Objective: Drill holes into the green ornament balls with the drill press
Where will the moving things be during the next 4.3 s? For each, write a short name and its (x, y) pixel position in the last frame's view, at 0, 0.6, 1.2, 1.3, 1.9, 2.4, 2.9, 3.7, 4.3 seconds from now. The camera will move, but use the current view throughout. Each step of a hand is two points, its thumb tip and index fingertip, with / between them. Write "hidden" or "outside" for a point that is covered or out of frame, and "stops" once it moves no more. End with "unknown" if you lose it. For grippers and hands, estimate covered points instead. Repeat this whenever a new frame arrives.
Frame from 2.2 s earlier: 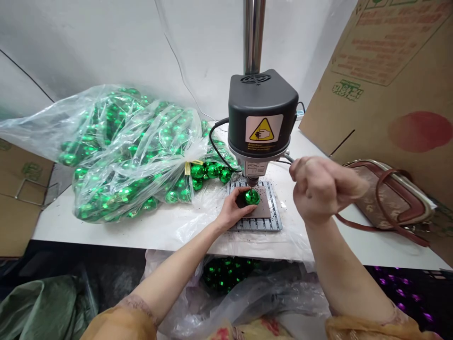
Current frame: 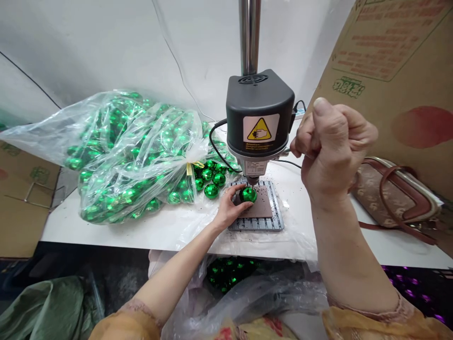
drill press feed lever: (292, 150) (291, 153) (289, 158) (289, 159) (289, 157) (288, 154) stops
shiny green ornament ball: (211, 191) (211, 191) (211, 191) (211, 191) (211, 191) (211, 191) (213, 191) (248, 192) (253, 194)
left hand: (252, 202)/(245, 186) (259, 206)/(252, 188) (260, 206)/(252, 189) (260, 206)/(252, 189) (260, 206)/(251, 188) (243, 295)/(237, 265) (221, 194)/(221, 185) (252, 197)/(246, 180) (257, 202)/(249, 186)
right hand: (315, 104)/(316, 147) (315, 120)/(316, 162) (303, 168)/(319, 193) (299, 174)/(318, 196) (305, 159)/(318, 189) (315, 120)/(312, 161) (318, 121)/(312, 162) (318, 121)/(316, 161) (319, 122)/(318, 163)

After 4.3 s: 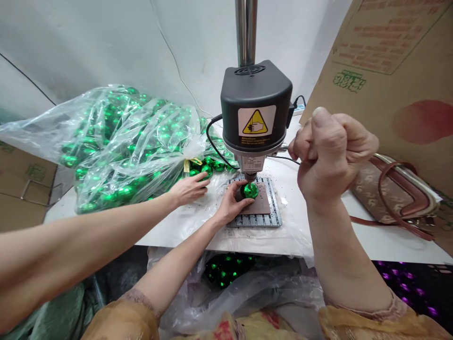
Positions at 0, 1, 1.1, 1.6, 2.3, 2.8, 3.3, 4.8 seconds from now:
shiny green ornament ball: hidden (205, 172) (205, 172) (205, 172) (205, 172) (205, 172) (205, 167) (252, 194)
left hand: (255, 199)/(247, 183) (257, 201)/(249, 187) (257, 201)/(249, 186) (258, 201)/(249, 187) (257, 200)/(247, 187) (233, 233)/(233, 223) (216, 171)/(212, 165) (255, 202)/(249, 185)
right hand: (317, 114)/(315, 158) (309, 145)/(319, 181) (308, 149)/(318, 183) (299, 168)/(315, 192) (306, 130)/(313, 168) (314, 111)/(309, 154) (315, 114)/(310, 157) (316, 120)/(318, 161)

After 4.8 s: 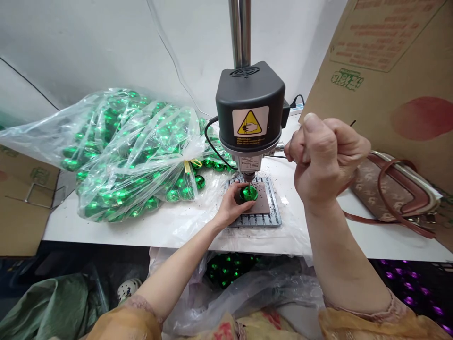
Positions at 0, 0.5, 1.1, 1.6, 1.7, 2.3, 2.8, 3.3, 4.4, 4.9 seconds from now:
shiny green ornament ball: (199, 182) (199, 182) (199, 182) (199, 182) (199, 182) (199, 182) (196, 179) (240, 188) (250, 193) (251, 194)
left hand: (255, 202)/(249, 185) (256, 202)/(249, 186) (256, 203)/(249, 186) (257, 201)/(247, 185) (256, 200)/(244, 186) (219, 209)/(224, 201) (201, 180)/(202, 173) (239, 186)/(236, 180) (256, 201)/(248, 186) (257, 202)/(249, 186)
right hand: (308, 120)/(313, 160) (304, 139)/(314, 175) (292, 169)/(310, 192) (300, 129)/(313, 167) (300, 111)/(309, 152) (305, 108)/(304, 148) (307, 107)/(305, 149) (307, 108)/(307, 150) (305, 131)/(314, 171) (302, 153)/(311, 184)

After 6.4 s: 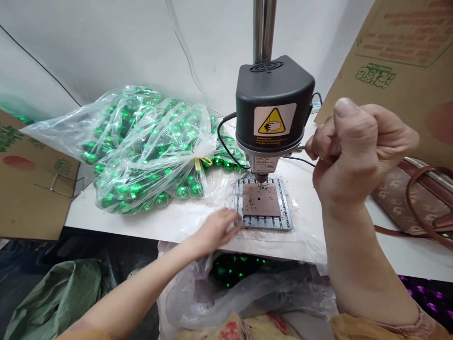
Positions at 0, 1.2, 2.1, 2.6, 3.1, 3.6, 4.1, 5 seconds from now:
shiny green ornament ball: hidden (254, 191) (260, 194) (262, 194) (262, 194) (242, 257) hidden hidden
shiny green ornament ball: hidden (244, 166) (244, 166) (244, 166) (244, 166) (244, 166) (242, 167) (238, 187)
left hand: (239, 226)/(239, 223) (258, 195)/(251, 182) (266, 202)/(259, 185) (267, 202)/(259, 186) (267, 202)/(259, 186) (253, 271)/(247, 246) (243, 172)/(244, 163) (230, 179)/(235, 180)
right hand: (338, 106)/(336, 153) (346, 110)/(338, 158) (334, 145)/(340, 183) (321, 167)/(335, 194) (317, 174)/(330, 199) (337, 104)/(336, 152) (340, 108)/(332, 155) (342, 112)/(334, 157)

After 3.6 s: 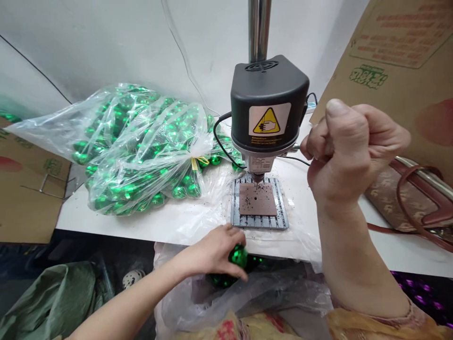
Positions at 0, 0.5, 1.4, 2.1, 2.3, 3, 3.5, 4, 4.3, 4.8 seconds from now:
shiny green ornament ball: (239, 165) (238, 167) (234, 188) (240, 257) (240, 252) hidden hidden (249, 253) (234, 214) (253, 196)
left hand: (249, 271)/(244, 246) (240, 172)/(240, 163) (226, 179)/(232, 180) (249, 265)/(256, 260) (250, 256)/(253, 251) (244, 254)/(257, 249) (240, 262)/(243, 261) (242, 247)/(242, 224) (230, 202)/(228, 193) (250, 195)/(242, 184)
right hand: (331, 105)/(330, 153) (334, 109)/(326, 156) (336, 113)/(328, 158) (340, 113)/(333, 158) (342, 113)/(334, 159) (343, 115)/(333, 161) (340, 116)/(330, 163) stops

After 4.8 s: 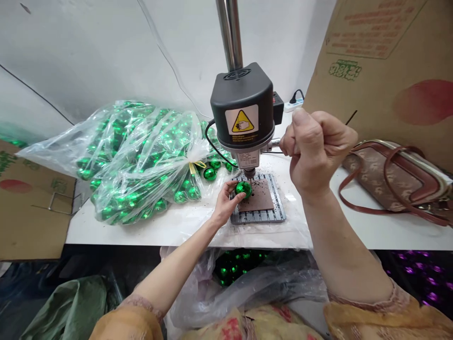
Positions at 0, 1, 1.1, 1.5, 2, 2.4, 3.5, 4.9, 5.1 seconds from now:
shiny green ornament ball: (243, 190) (253, 190) (253, 190) (253, 190) (253, 191) (248, 192) hidden hidden hidden
shiny green ornament ball: (210, 175) (210, 175) (210, 175) (210, 175) (210, 175) (210, 175) (233, 184) (254, 189) (253, 189)
left hand: (245, 192)/(238, 182) (260, 196)/(250, 183) (260, 197)/(250, 183) (259, 198)/(250, 183) (259, 198)/(250, 184) (256, 196)/(245, 185) (232, 182)/(231, 175) (261, 197)/(253, 181) (260, 197)/(251, 182)
right hand: (295, 113)/(301, 151) (293, 122)/(306, 158) (294, 129)/(304, 164) (293, 146)/(308, 173) (287, 167)/(306, 187) (287, 103)/(299, 141) (294, 104)/(298, 143) (295, 114)/(302, 151) (295, 122)/(304, 161)

